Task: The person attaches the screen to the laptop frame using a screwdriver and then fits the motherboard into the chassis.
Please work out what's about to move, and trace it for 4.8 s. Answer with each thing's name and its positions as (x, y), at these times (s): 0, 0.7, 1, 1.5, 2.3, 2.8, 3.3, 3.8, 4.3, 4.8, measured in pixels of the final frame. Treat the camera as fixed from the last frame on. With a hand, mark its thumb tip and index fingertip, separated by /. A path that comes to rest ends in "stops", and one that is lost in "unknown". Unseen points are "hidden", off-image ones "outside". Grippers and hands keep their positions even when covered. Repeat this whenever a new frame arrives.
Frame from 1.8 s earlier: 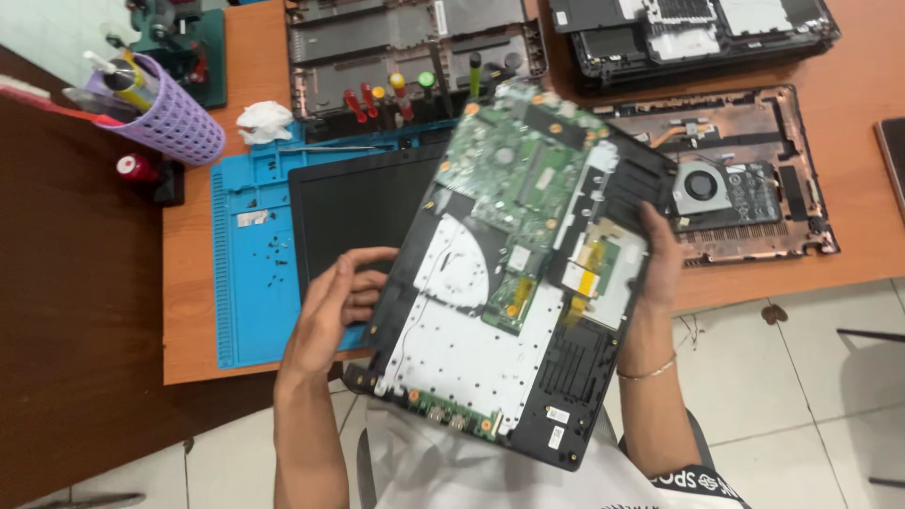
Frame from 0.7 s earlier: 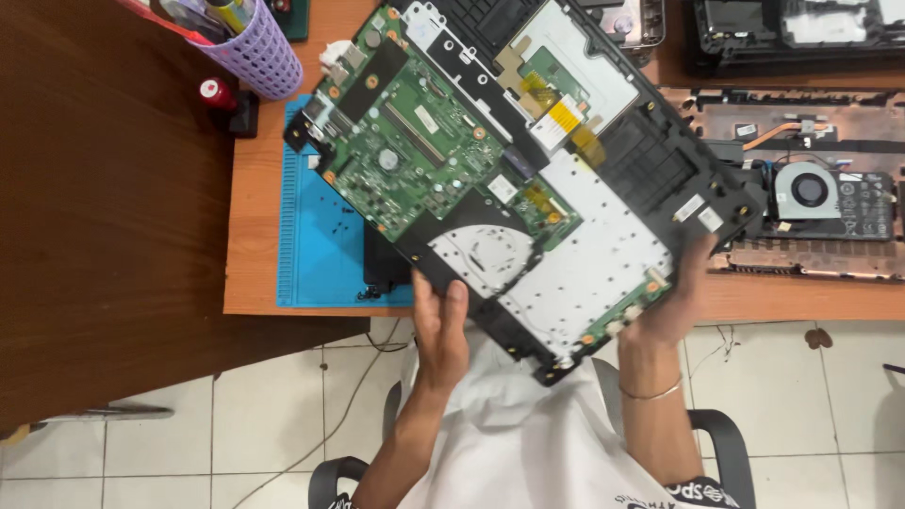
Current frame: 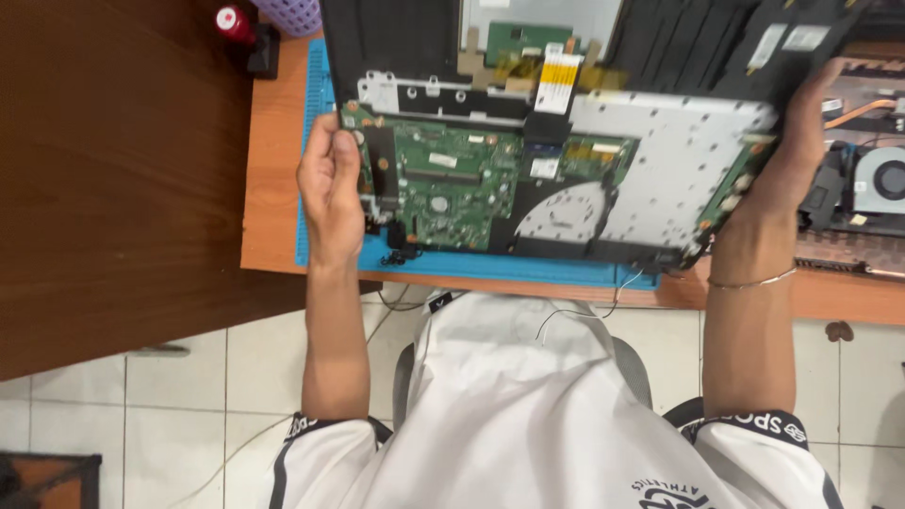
laptop chassis with green motherboard: (559, 127) (534, 131) (523, 137) (548, 145) (537, 161) (534, 160) (533, 158) (524, 154) stops
left hand: (347, 131)/(366, 125) (363, 139)/(376, 135) (363, 148)/(375, 142) (375, 156)/(393, 153) (387, 176)/(383, 161) (382, 178)/(381, 162) (381, 223)/(383, 200) (389, 262)/(384, 234) (387, 259)/(386, 238) (392, 249)/(375, 215)
right hand: (833, 78)/(780, 38) (718, 140)/(713, 103) (705, 150)/(703, 117) (703, 138)/(703, 102) (656, 168)/(683, 155) (657, 172)/(681, 168) (618, 193)/(646, 152) (412, 263)/(398, 216) stops

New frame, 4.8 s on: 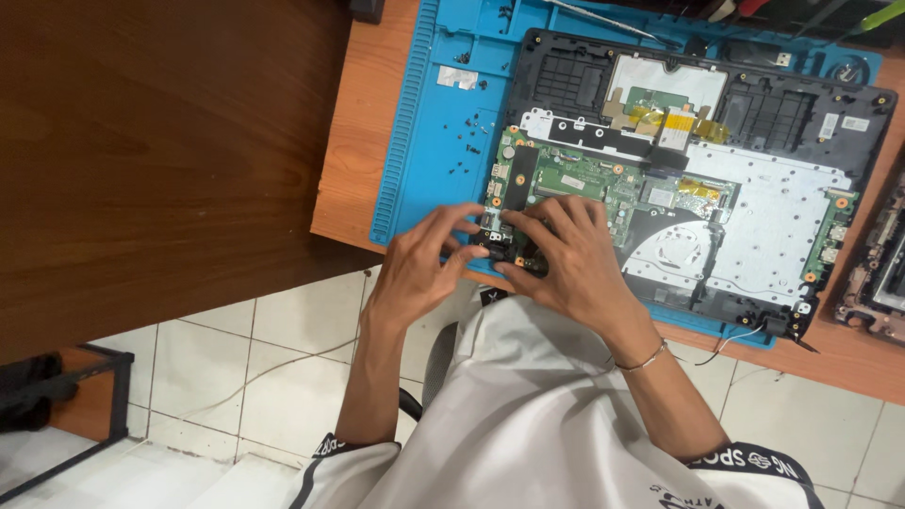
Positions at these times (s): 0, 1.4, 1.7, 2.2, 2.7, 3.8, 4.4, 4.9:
left hand: (486, 252)/(476, 211) (484, 237)/(477, 197) (491, 211)/(476, 213) (753, 340)/(769, 305) (803, 364)/(822, 322) (849, 327)/(819, 316) (826, 315)/(812, 301) (808, 297)/(783, 294)
right hand: (500, 272)/(506, 215) (497, 275)/(504, 221) (559, 277)/(565, 227) (836, 372)/(863, 320) (801, 359)/(841, 312) (797, 358)/(844, 309) (796, 358)/(843, 307) (808, 347)/(852, 305)

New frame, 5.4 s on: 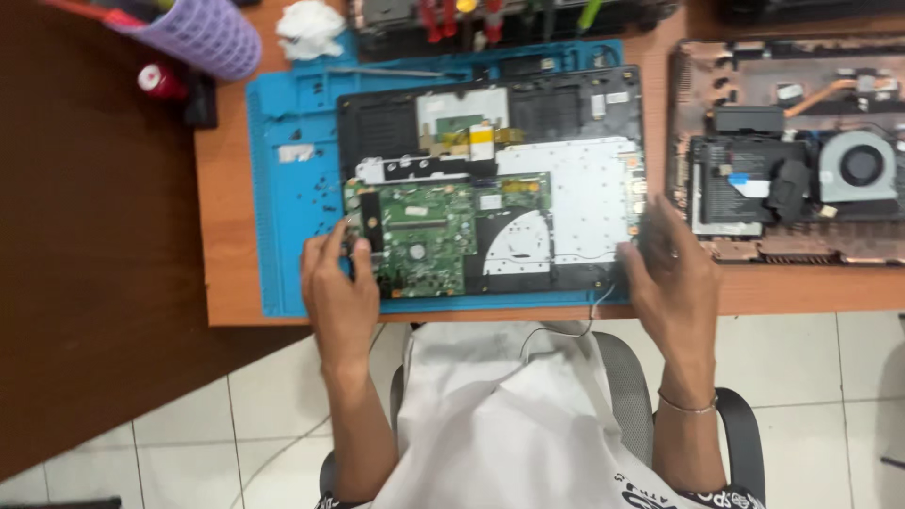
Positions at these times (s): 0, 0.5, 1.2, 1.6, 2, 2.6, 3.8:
laptop chassis with green motherboard: (492, 184) (488, 194) (498, 184) (494, 180) (492, 177) (491, 195) (512, 234)
left hand: (361, 240)/(338, 216) (340, 249)/(338, 230) (351, 246)/(348, 222) (350, 250)/(347, 223) (356, 233)/(346, 215) (340, 246)/(355, 236) (457, 169)/(475, 155)
right hand: (622, 247)/(655, 199) (618, 235)/(655, 184) (613, 229)/(653, 169) (612, 235)/(652, 171) (617, 220)/(661, 161) (682, 226)/(669, 185) (657, 240)/(636, 215)

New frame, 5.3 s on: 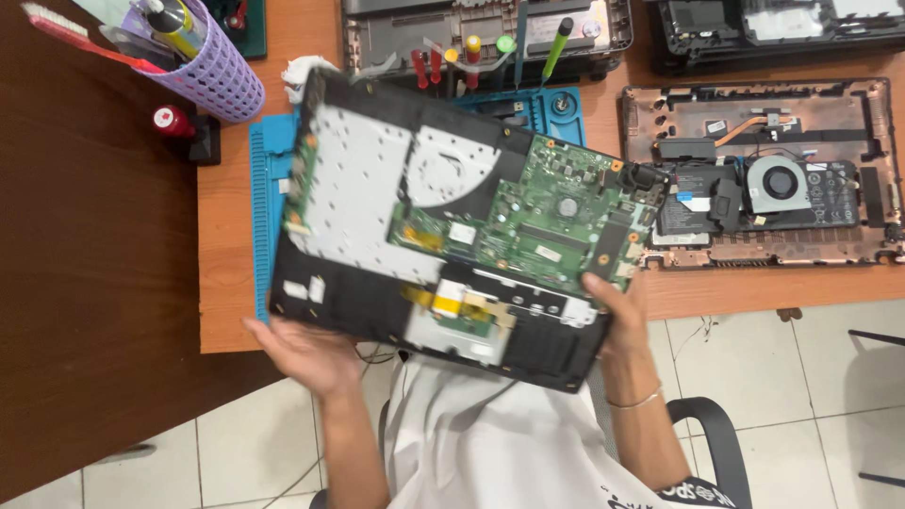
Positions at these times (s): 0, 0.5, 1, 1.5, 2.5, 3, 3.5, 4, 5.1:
laptop chassis with green motherboard: (464, 233) (487, 290) (480, 252) (466, 233) (483, 240) (486, 238) (467, 235) (464, 230) (464, 226)
left hand: (257, 323)/(284, 278) (334, 320)/(346, 333) (330, 283)/(338, 300) (323, 285)/(326, 293) (294, 209)/(293, 209) (294, 234)/(294, 225) (335, 263)/(327, 256) (337, 256)/(329, 249) (341, 247)/(329, 236)
right hand: (585, 280)/(590, 242) (600, 266)/(600, 240) (580, 215)/(592, 196) (561, 195)/(588, 170) (576, 199)/(604, 184) (579, 202)/(604, 185) (568, 215)/(594, 187) (567, 214)/(594, 182) (583, 188)/(596, 158)

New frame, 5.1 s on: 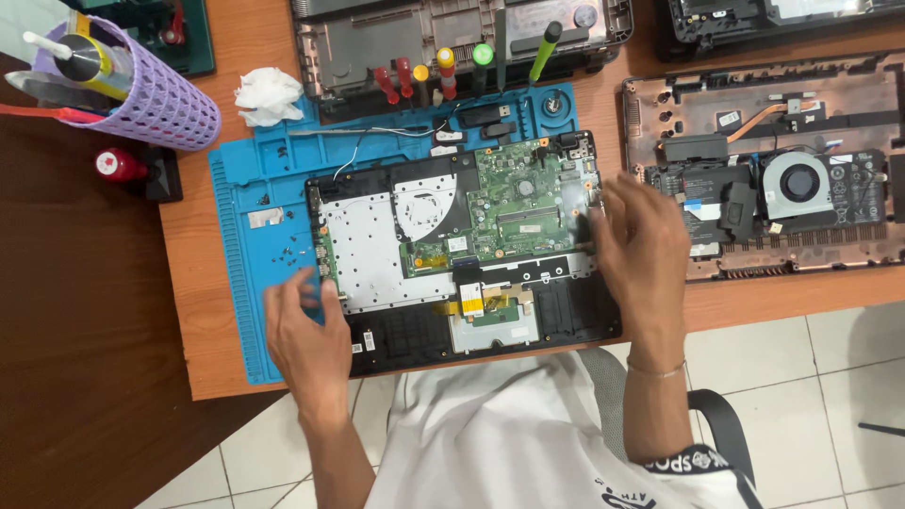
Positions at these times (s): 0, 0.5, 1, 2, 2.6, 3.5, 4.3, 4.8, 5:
left hand: (329, 285)/(315, 272) (433, 229)/(431, 201) (439, 220)/(441, 197) (519, 158)/(540, 148) (531, 162)/(548, 149) (544, 153)/(550, 147) (515, 154)/(520, 149) (533, 165)/(530, 159) (536, 164)/(531, 158)
right hand: (594, 210)/(609, 177) (560, 172)/(549, 151) (562, 172)/(554, 152) (581, 162)/(579, 147) (581, 162)/(579, 145) (588, 166)/(571, 152) (579, 163)/(573, 151) (558, 174)/(561, 156) (557, 175)/(556, 151)

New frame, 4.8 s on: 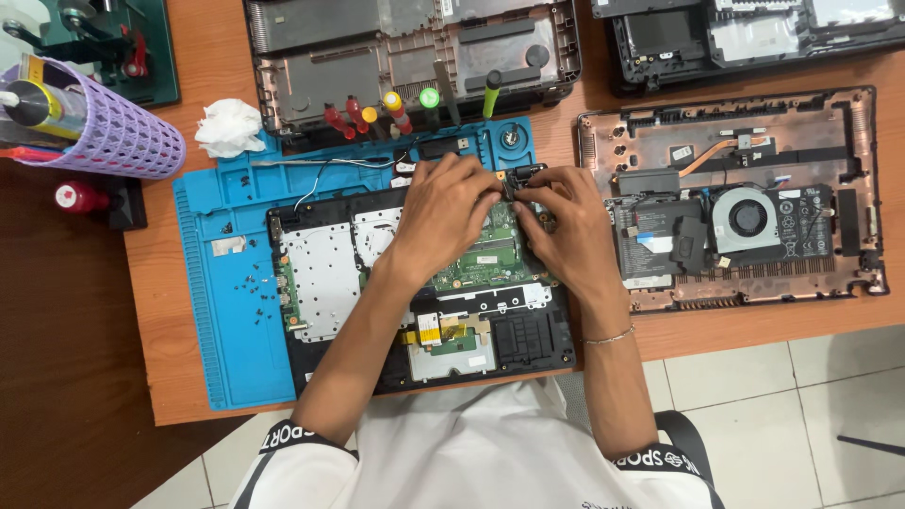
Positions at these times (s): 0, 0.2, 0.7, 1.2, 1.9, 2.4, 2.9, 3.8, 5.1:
left hand: (495, 198)/(493, 192) (497, 198)/(493, 190) (494, 202)/(492, 189) (498, 191)/(502, 179) (503, 194)/(499, 179) (482, 192)/(501, 180) (477, 202)/(504, 185) (476, 194)/(495, 189) (501, 194)/(495, 182)

